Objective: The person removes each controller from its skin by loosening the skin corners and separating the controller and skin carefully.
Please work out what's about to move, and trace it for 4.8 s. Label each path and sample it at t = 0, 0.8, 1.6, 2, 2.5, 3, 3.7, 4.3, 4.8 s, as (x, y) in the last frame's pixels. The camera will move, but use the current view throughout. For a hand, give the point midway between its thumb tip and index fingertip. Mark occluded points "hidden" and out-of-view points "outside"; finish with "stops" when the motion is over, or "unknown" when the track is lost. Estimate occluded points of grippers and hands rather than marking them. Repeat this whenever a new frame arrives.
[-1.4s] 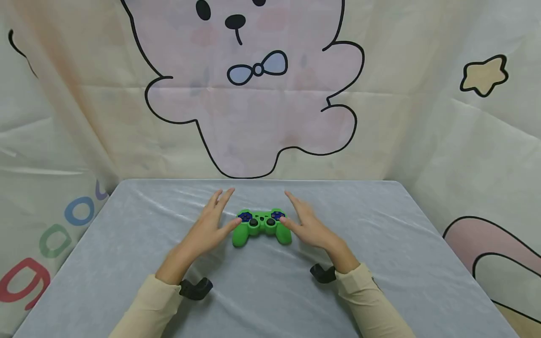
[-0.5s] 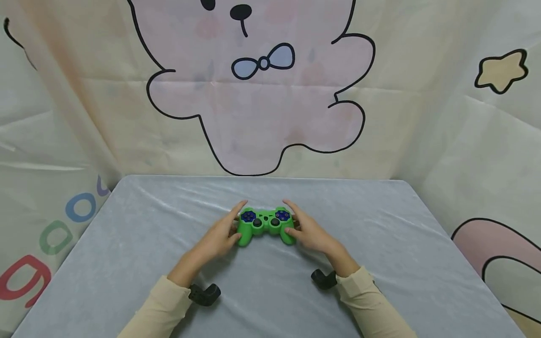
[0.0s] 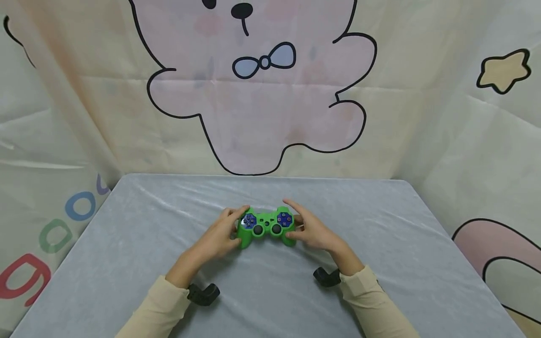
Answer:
blue game controller: (267, 223) (267, 228) (267, 231) stops
green silicone controller skin: (267, 226) (266, 232) (266, 235) stops
right hand: (288, 217) (285, 225) (284, 231) stops

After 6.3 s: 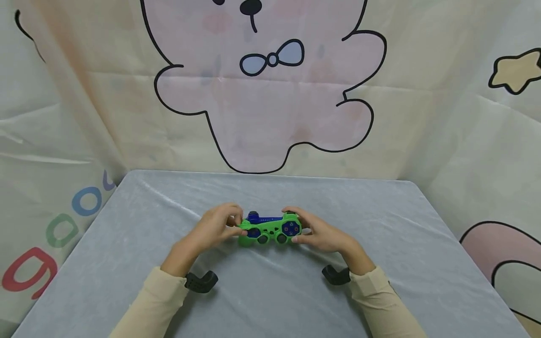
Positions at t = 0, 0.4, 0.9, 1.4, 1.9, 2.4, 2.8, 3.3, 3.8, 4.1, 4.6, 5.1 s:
blue game controller: (271, 225) (273, 223) (272, 225) (272, 229) (273, 232) (272, 233) (273, 235) (272, 238) (272, 236) (273, 231) (271, 228) (270, 224)
green silicone controller skin: (270, 230) (272, 228) (272, 230) (272, 234) (273, 237) (272, 240) (273, 241) (272, 244) (272, 242) (273, 237) (271, 232) (270, 228)
left hand: (245, 232) (256, 215) (259, 216) (258, 225) (258, 226) (258, 227) (259, 228) (258, 230) (256, 229) (256, 225) (255, 222) (254, 218)
right hand: (290, 226) (291, 225) (289, 226) (293, 225) (291, 232) (294, 242) (297, 234) (299, 237) (299, 232) (302, 232) (300, 229) (299, 223)

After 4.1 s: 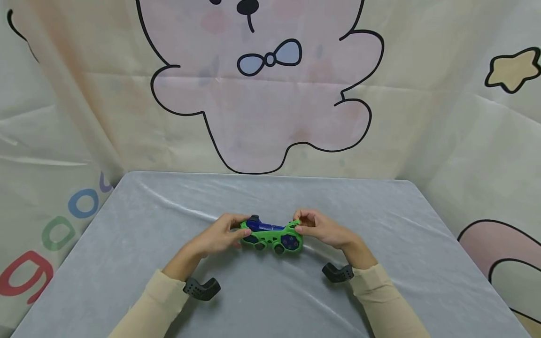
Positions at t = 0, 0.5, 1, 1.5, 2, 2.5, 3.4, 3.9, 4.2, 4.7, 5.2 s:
blue game controller: (271, 232) (270, 228) (269, 224) (269, 223) (267, 220) (268, 219) (268, 221) (267, 221) (267, 220) (267, 219) (264, 223)
green silicone controller skin: (271, 238) (270, 233) (269, 229) stops
left hand: (255, 225) (254, 222) (252, 219) (250, 217) (248, 215) (251, 213) (262, 226) (262, 228) (263, 233) (262, 232) (271, 231)
right hand: (301, 232) (299, 229) (297, 223) (300, 224) (294, 211) (286, 219) (285, 220) (283, 220) (284, 219) (284, 219) (279, 221)

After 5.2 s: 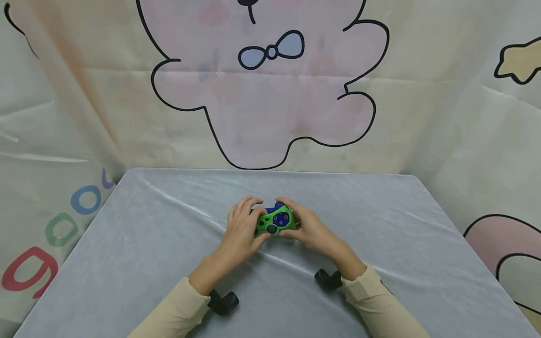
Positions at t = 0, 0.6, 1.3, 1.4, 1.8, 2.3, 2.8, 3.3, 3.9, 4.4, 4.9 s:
left hand: (273, 227) (269, 237) (255, 211) (252, 211) (250, 212) (251, 218) (249, 225) (248, 224) (254, 215) stops
right hand: (281, 217) (281, 217) (288, 215) (290, 213) (291, 213) (291, 215) (290, 214) (292, 215) (293, 220) (296, 225) (293, 220)

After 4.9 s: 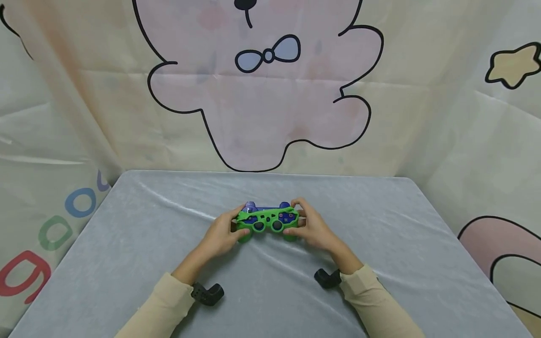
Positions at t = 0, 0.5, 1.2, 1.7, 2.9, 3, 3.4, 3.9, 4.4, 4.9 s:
left hand: (250, 218) (250, 218) (249, 218) (249, 219) (269, 221) (270, 220) (268, 220) (269, 218) (247, 222) (250, 224)

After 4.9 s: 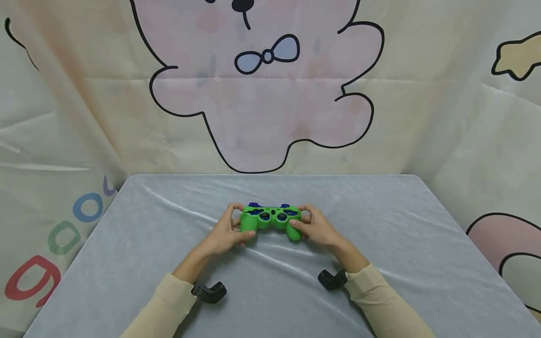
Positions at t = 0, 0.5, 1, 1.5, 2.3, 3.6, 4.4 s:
blue game controller: (271, 213) (270, 211) (276, 204) (275, 205) (274, 204) stops
green silicone controller skin: (272, 218) (272, 217) (276, 207) (273, 208) (272, 207) (276, 205) (274, 203)
left hand: (253, 225) (251, 227) (254, 210) (248, 208) (246, 203) (253, 213) (247, 219)
right hand: (297, 216) (297, 214) (301, 209) (291, 216) (292, 214) (295, 208) (298, 205)

